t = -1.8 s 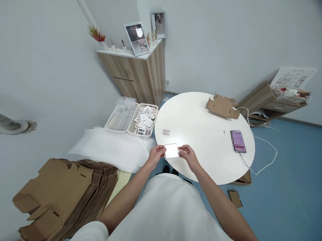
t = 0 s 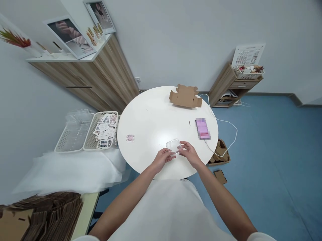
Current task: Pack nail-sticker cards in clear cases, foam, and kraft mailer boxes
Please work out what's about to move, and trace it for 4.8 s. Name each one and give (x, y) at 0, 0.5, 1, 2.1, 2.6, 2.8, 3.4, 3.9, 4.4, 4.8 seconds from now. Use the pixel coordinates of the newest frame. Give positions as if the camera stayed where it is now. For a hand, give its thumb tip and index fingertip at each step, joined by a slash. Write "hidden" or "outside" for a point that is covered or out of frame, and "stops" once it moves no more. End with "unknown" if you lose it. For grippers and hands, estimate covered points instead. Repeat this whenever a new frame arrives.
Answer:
clear hinged plastic case: (173, 146) (178, 152) (177, 150) (178, 149) (177, 147) (175, 147) (177, 148) stops
left hand: (173, 152)/(172, 153) (178, 163)/(175, 143) (178, 161)/(174, 142) (174, 158)/(173, 150) (173, 161)/(174, 153) (172, 159)/(171, 153) (174, 159)/(172, 152) stops
right hand: (181, 149)/(181, 142) (183, 148)/(180, 144) (182, 159)/(180, 149) (185, 143)/(182, 143) (186, 140)/(181, 140) (187, 146)/(185, 144) (183, 158)/(183, 152) stops

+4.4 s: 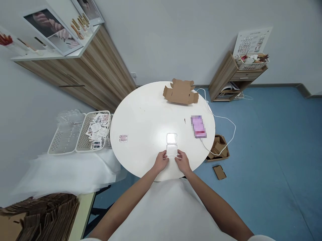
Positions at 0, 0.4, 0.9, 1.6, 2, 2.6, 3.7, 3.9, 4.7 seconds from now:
pink nail-sticker card: (123, 139) (123, 139) (123, 139) (123, 139) (123, 139) (124, 139) (137, 154) (150, 156) (172, 150)
left hand: (168, 160)/(168, 152) (168, 161)/(166, 152) (163, 165)/(162, 158) (125, 164)/(127, 159) (119, 146)/(119, 135) (121, 144)/(122, 135) (133, 161)/(135, 147) (146, 162)/(147, 149) (168, 157)/(169, 146)
right hand: (177, 159)/(177, 150) (177, 159)/(179, 150) (176, 158)/(180, 150) (155, 161)/(165, 153) (129, 147)/(133, 138) (129, 144)/(129, 135) (143, 161)/(144, 148) (156, 162)/(157, 149) (177, 156)/(176, 145)

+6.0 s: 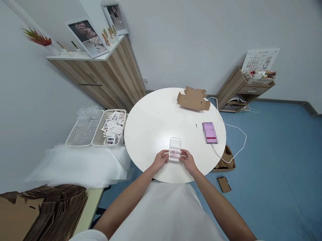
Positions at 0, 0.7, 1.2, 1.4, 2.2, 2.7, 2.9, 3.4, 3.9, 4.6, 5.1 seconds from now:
clear hinged plastic case: (175, 150) (159, 152) (153, 158) (152, 158) (157, 156) (160, 153) (161, 151) (149, 149) (136, 140) (134, 135) (134, 134)
pink nail-sticker card: (174, 155) (156, 158) (151, 160) (150, 159) (155, 157) (159, 154) (161, 152) (148, 149) (134, 139) hidden hidden
left hand: (170, 156)/(169, 153) (151, 158)/(153, 153) (147, 158)/(150, 154) (145, 158)/(148, 154) (152, 162)/(155, 162) (157, 158)/(157, 155) (155, 155)/(155, 151) (147, 156)/(145, 150) (133, 143)/(131, 139) (132, 142)/(130, 136) (132, 142)/(129, 136)
right hand: (180, 159)/(181, 151) (163, 149)/(163, 146) (159, 157)/(157, 153) (154, 160)/(159, 151) (160, 163)/(164, 158) (163, 156)/(167, 153) (165, 155)/(169, 151) (153, 155)/(155, 149) (138, 145)/(142, 139) (137, 142)/(141, 134) (137, 141)/(142, 134)

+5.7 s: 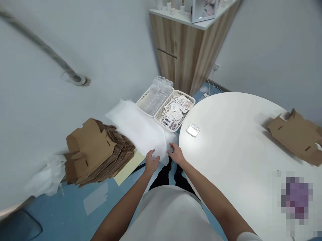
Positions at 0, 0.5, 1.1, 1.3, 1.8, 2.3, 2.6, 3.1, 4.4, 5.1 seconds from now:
white foam sheet: (140, 129) (140, 129) (138, 130) (136, 131) (135, 130) (134, 129) (135, 129) (136, 131) (229, 180) (234, 183)
left hand: (159, 155)/(155, 150) (145, 162)/(143, 158) (146, 152)/(146, 153) (149, 154)/(149, 156) (142, 155)/(144, 154) (142, 155)/(144, 154) (142, 154)/(145, 154) (143, 155)/(144, 152) (217, 182)/(208, 159) (211, 187)/(211, 169)
right hand: (169, 151)/(169, 143) (161, 141)/(164, 137) (154, 142)/(156, 143) (151, 147)/(153, 148) (154, 139)/(161, 132) (152, 138)/(159, 132) (151, 136)/(154, 134) (149, 129)/(148, 127) (247, 210)/(260, 207) (284, 180)/(284, 168)

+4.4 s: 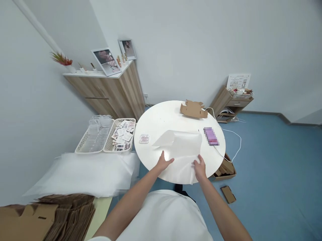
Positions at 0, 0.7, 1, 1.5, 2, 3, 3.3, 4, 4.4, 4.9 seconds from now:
clear hinged plastic case: (144, 139) (144, 139) (144, 139) (144, 139) (144, 139) (144, 139) (144, 139) (144, 139) (145, 141) (159, 145)
pink nail-sticker card: (144, 139) (144, 139) (144, 139) (144, 139) (144, 139) (144, 139) (144, 139) (144, 139) (145, 141) (159, 145)
white foam sheet: (180, 153) (184, 152) (182, 146) (181, 147) (177, 146) (180, 140) stops
left hand: (173, 158)/(163, 151) (175, 167)/(169, 156) (175, 163)/(167, 153) (174, 163)/(172, 152) (176, 162)/(174, 152) (176, 164)/(171, 152) (177, 161)/(170, 150) (152, 150)/(144, 143) (142, 146)/(138, 140) (154, 151)/(154, 144)
right hand: (195, 160)/(200, 153) (193, 130)/(191, 125) (192, 133)/(189, 131) (191, 149)/(195, 141) (187, 146)/(191, 140) (191, 122)/(192, 121) (184, 143)/(186, 135) (171, 151)/(171, 144) (148, 146)/(148, 138) (163, 149)/(162, 143)

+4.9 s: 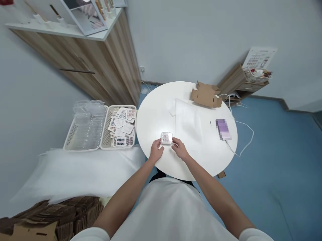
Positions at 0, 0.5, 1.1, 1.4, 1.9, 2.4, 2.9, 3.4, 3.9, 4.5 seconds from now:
clear hinged plastic case: (167, 139) (188, 151) (186, 154) (186, 154) (186, 154) (186, 154) (187, 156) (187, 164) (184, 160) (184, 159)
pink nail-sticker card: (167, 139) (188, 151) (186, 154) (186, 154) (186, 154) hidden hidden hidden hidden hidden
white foam sheet: (187, 135) (187, 135) (187, 135) (187, 135) (189, 139) (186, 136) (185, 135) (185, 141) (182, 139) (182, 140)
left hand: (161, 147)/(161, 138) (184, 159)/(187, 151) (187, 165)/(185, 156) (187, 172)/(185, 164) (181, 168)/(183, 168) (178, 158)/(177, 159) (183, 160)/(187, 159) (187, 173)/(187, 165) (183, 164)/(181, 162) (172, 158)/(173, 152)
right hand: (173, 146)/(171, 138) (198, 161)/(194, 153) (197, 166)/(195, 160) (196, 167)/(194, 168) (200, 174)/(199, 169) (201, 158)/(200, 160) (196, 160)/(193, 158) (193, 172)/(193, 166) (191, 159)/(192, 164) (201, 158)/(199, 153)

